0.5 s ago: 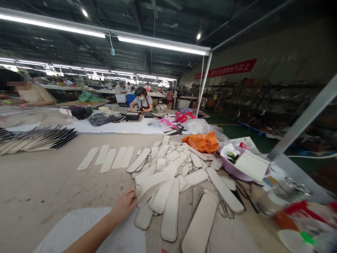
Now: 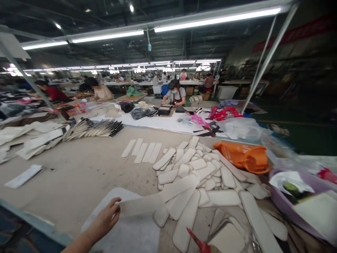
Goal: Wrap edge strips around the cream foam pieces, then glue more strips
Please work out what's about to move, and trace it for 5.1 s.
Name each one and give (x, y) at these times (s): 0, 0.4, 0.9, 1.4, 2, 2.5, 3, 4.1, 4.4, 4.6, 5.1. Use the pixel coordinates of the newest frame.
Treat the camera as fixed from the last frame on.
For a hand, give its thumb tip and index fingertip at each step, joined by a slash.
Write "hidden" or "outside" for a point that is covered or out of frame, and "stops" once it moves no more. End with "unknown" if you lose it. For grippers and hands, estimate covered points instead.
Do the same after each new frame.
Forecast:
glue bottle with red nozzle: hidden hidden (134, 189) (124, 186) (122, 186) (139, 185) (152, 186) (121, 190) (130, 190) (140, 186) (139, 182)
long cream strip: (142, 204) (131, 201) (134, 184) (137, 186) (137, 185) (136, 186) (136, 186) (135, 182) stops
left hand: (119, 210)/(120, 213) (111, 200)/(111, 202) (115, 189)/(118, 188) (115, 194)/(121, 192) stops

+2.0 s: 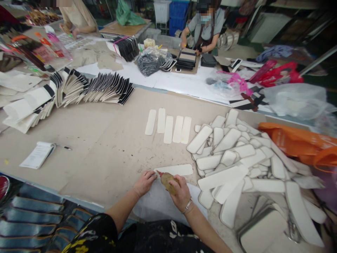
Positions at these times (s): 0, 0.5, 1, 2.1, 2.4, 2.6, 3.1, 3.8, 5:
glue bottle with red nozzle: (168, 182) (188, 181) (203, 182) (168, 186) (178, 186) (189, 181) (188, 178) (199, 173) (205, 184)
right hand: (171, 188)/(169, 182) (189, 187)/(189, 180) (202, 187)/(206, 180) (170, 192)/(169, 184) (181, 192)/(179, 184) (191, 187)/(190, 179) (189, 185)/(190, 178) (200, 178)/(202, 171) (203, 187)/(210, 180)

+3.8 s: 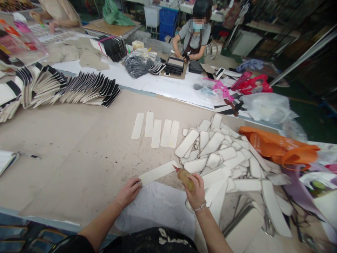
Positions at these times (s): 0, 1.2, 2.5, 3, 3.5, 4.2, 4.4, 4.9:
glue bottle with red nozzle: (185, 179) (191, 189) hidden hidden hidden (231, 227) (239, 237) (245, 243)
long cream strip: (157, 173) (157, 173) (103, 100) (128, 120) stops
long cream strip: (214, 178) (214, 178) (214, 178) (214, 178) (214, 178) (214, 178) (207, 179) (206, 179)
left hand: (140, 187)/(143, 185) (139, 185)/(139, 186) (101, 98)/(99, 100) (131, 130)/(129, 127) (129, 135)/(128, 135) (192, 190)/(191, 186) (195, 194)/(193, 193) (196, 194)/(194, 192)
right hand: (186, 183)/(189, 176) (189, 193)/(196, 185) unknown

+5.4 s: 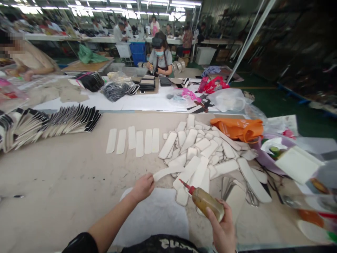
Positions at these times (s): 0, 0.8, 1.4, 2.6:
glue bottle with red nozzle: (183, 200) (143, 186) (137, 184) (148, 169)
long cream strip: (168, 171) (136, 175) stops
left hand: (153, 183)/(153, 185) (126, 201)/(130, 195) stops

